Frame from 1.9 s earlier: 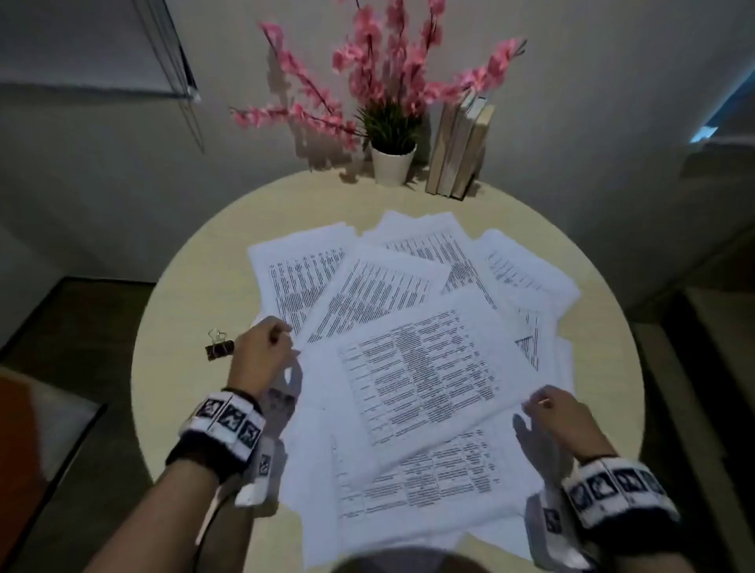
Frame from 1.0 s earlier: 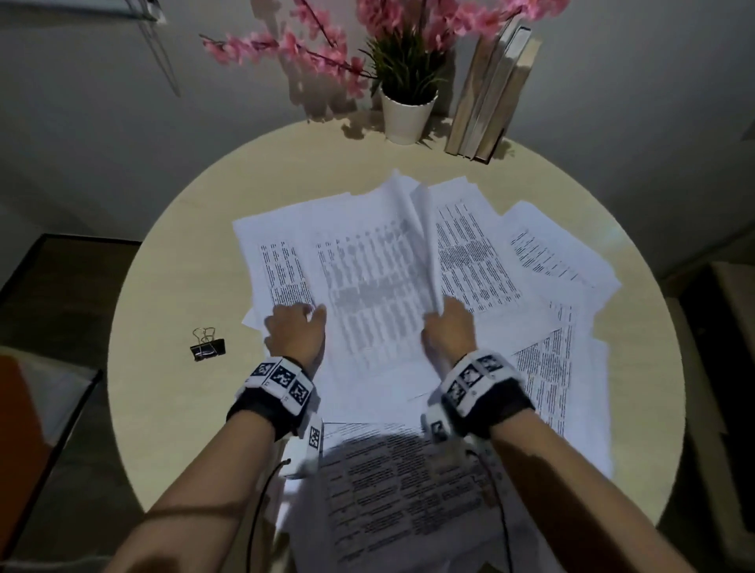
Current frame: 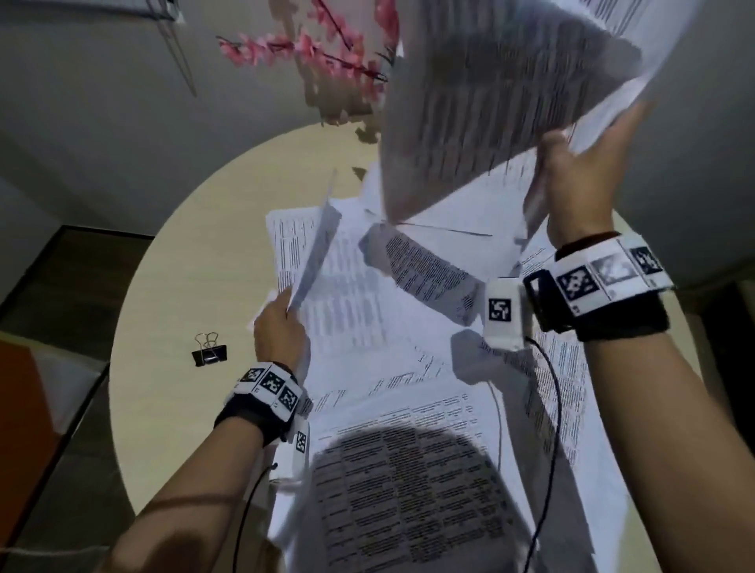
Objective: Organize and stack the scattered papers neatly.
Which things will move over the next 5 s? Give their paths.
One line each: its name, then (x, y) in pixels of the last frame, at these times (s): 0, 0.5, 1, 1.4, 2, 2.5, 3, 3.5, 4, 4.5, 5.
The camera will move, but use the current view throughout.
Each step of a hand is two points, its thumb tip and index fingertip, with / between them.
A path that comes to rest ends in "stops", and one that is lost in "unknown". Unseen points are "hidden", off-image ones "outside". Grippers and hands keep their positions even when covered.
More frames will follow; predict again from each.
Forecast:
stack of printed papers: (472, 154) (361, 309) (502, 226) (394, 393) (347, 362) (460, 272) (412, 344) (427, 250) (415, 301) (391, 327) (289, 423)
left hand: (285, 310)/(291, 292) (336, 335)/(325, 319) (350, 414)/(341, 409) (301, 373)/(262, 370) (290, 350)/(268, 356) (326, 251)/(288, 201) (269, 230)/(206, 159) (298, 226)/(281, 177) (309, 298)/(289, 223) (337, 329)/(316, 284) (212, 348)/(216, 336)
right hand: (545, 132)/(625, 93) (409, 325)/(419, 310) (581, 255)/(580, 232) (470, 421)/(485, 418) (406, 416)/(396, 389) (562, 333)/(622, 279) (569, 273)/(657, 182) (531, 272)/(599, 220) (515, 294)/(563, 253) (475, 335)/(502, 287) (363, 412)/(365, 396)

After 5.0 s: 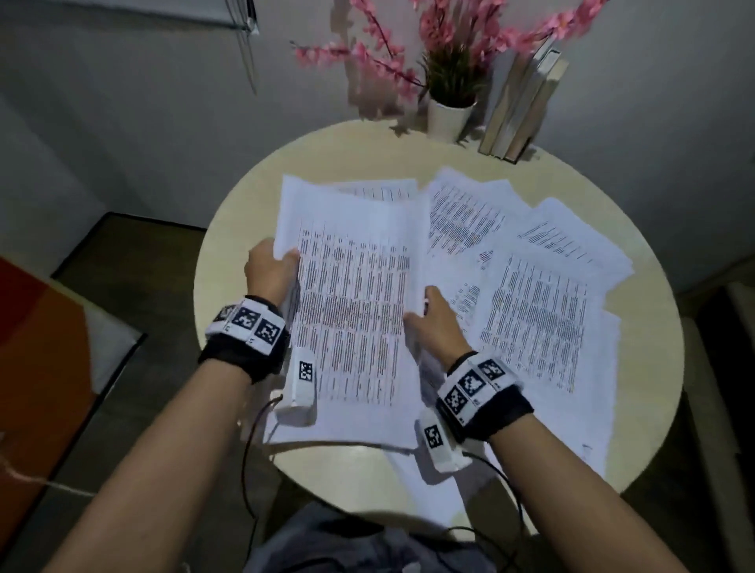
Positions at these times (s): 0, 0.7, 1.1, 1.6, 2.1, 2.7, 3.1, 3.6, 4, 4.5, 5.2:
stack of printed papers: (350, 313) (424, 337) (429, 331) (401, 343) (497, 265) (501, 249) (490, 229) (585, 89) (531, 187) (360, 313) (428, 318)
left hand: (298, 249)/(296, 247) (408, 368)/(374, 315) (355, 324)/(331, 269) (333, 339)/(331, 301) (381, 331)/(358, 281) (424, 229)/(387, 238) (441, 229)/(442, 227) (514, 109)/(480, 105) (485, 170)/(481, 168) (294, 241)/(293, 239) (462, 306)/(453, 303)
right hand: (408, 309)/(409, 298) (492, 356)/(495, 332) (469, 334)/(483, 351) (445, 366)/(453, 359) (553, 267)/(553, 267) (531, 279)/(548, 283) (511, 259)/(542, 252) (642, 123)/(687, 108) (578, 192)/(593, 189) (408, 361)/(425, 348) (569, 330)/(573, 319)

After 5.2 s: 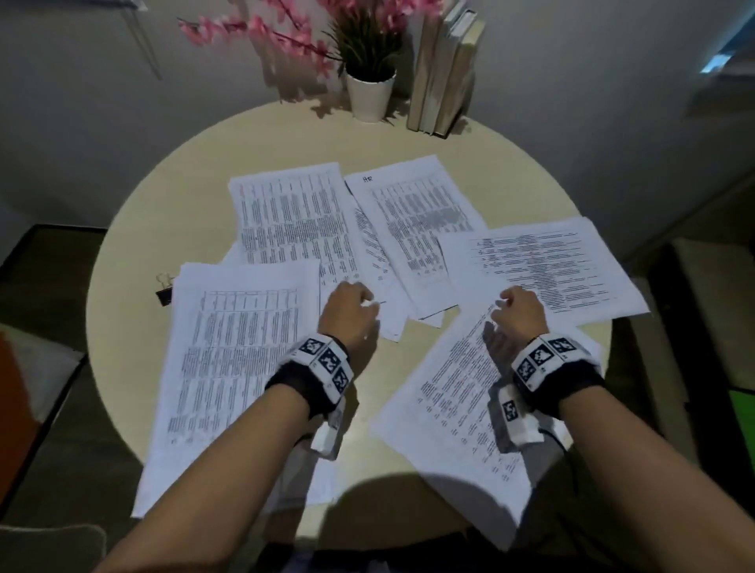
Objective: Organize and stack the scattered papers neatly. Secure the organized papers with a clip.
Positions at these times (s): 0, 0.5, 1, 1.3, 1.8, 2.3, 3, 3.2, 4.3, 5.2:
stack of printed papers: (342, 319) (483, 346) (409, 266) (421, 239) (448, 239) (381, 233) (342, 260) (397, 263) (437, 206) (276, 353)
left hand: (375, 302)/(369, 299) (440, 310)/(437, 304) (373, 249)/(366, 257) (383, 227)/(379, 239) (374, 264)/(329, 235) (411, 230)/(411, 250) (282, 277)/(239, 253) (298, 271)/(260, 242) (396, 212)/(387, 197) (209, 323)/(216, 307)
right hand: (493, 314)/(498, 302) (534, 291)/(545, 290) (487, 253)/(493, 237) (486, 197)/(485, 217) (486, 230)/(489, 231) (410, 201)/(414, 221) (384, 252)/(387, 240) (448, 258)/(452, 256) (491, 192)/(498, 178) (327, 345)/(328, 332)

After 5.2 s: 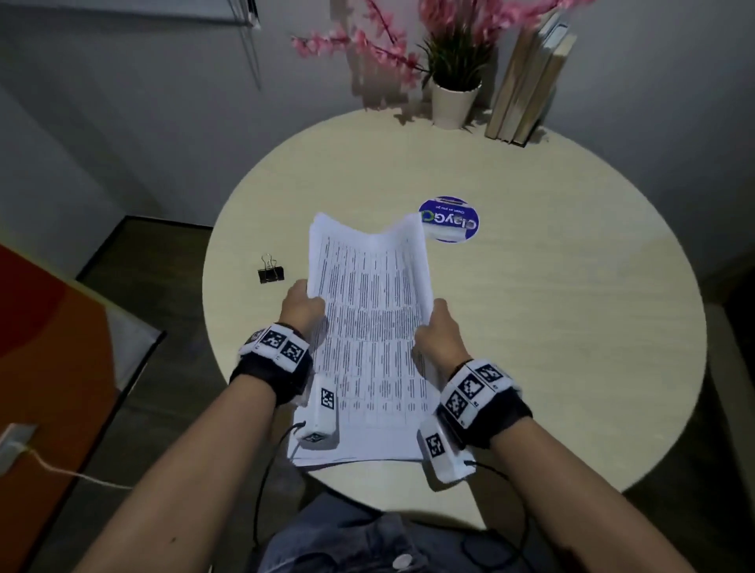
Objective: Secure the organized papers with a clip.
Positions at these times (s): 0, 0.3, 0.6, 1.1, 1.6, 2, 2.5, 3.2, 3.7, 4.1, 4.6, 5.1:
stack of printed papers: (370, 331) (423, 131) (431, 189) (445, 166) (457, 147) (439, 180) (461, 144) (442, 203) (479, 71) (470, 179) (456, 209) (427, 329)
left hand: (316, 297)/(318, 285) (339, 128)/(319, 99) (354, 121)/(355, 28) (372, 139)/(370, 118) (394, 99)/(377, 80) (402, 195)/(402, 170) (344, 179)/(346, 177) (372, 198)/(372, 178) (372, 77)/(366, 78) (401, 145)/(399, 134) (396, 208)/(393, 211) (367, 296)/(367, 294)
right hand: (422, 326)/(424, 314) (506, 192)/(526, 156) (540, 160)/(583, 45) (530, 166)/(534, 137) (552, 167)/(571, 114) (462, 121)/(450, 82) (600, 114)/(609, 101) (527, 207)/(527, 196) (541, 128)/(538, 105) (502, 178)/(509, 170) (500, 202)/(506, 193) (481, 308)/(486, 293)

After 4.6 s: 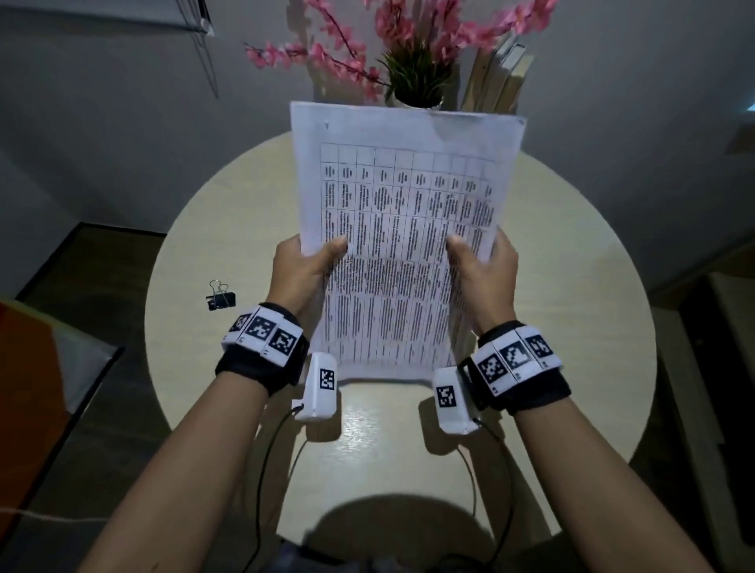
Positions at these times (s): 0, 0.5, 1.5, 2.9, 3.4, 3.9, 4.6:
stack of printed papers: (398, 250) (381, 361) (368, 357) (382, 363) stops
black binder clip: (221, 300) (221, 300) (309, 277) (356, 253) (338, 250) (331, 249) (345, 244)
left hand: (343, 241)/(340, 243) (322, 324)/(324, 320) (316, 284)/(313, 267) (329, 270)/(332, 279) (331, 269)/(334, 263) (326, 261)/(325, 257) (358, 264)/(358, 240)
right hand: (450, 235)/(455, 226) (439, 335)/(446, 318) (333, 264)/(333, 280) (375, 254)/(373, 251) (354, 252)/(351, 248) (341, 247)/(338, 246) (378, 272)/(382, 268)

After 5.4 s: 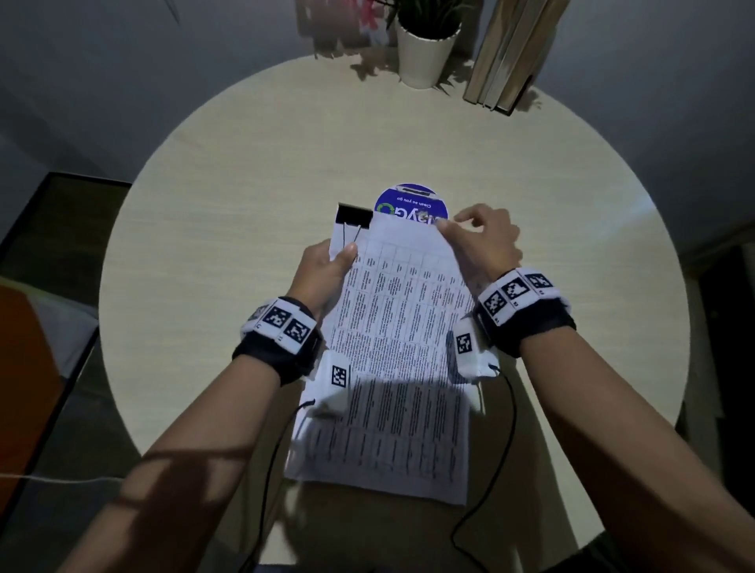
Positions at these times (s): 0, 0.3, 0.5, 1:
stack of printed papers: (392, 348) (407, 255) (413, 211) (415, 166)
black binder clip: (354, 217) (339, 128) (356, 103) (381, 76)
left hand: (356, 245)/(367, 245) (347, 152)/(360, 160) (369, 162)/(365, 168) (357, 161)/(376, 133)
right hand: (435, 222)/(450, 226) (459, 235)/(453, 229) (471, 196)/(466, 189) (459, 159)/(481, 139)

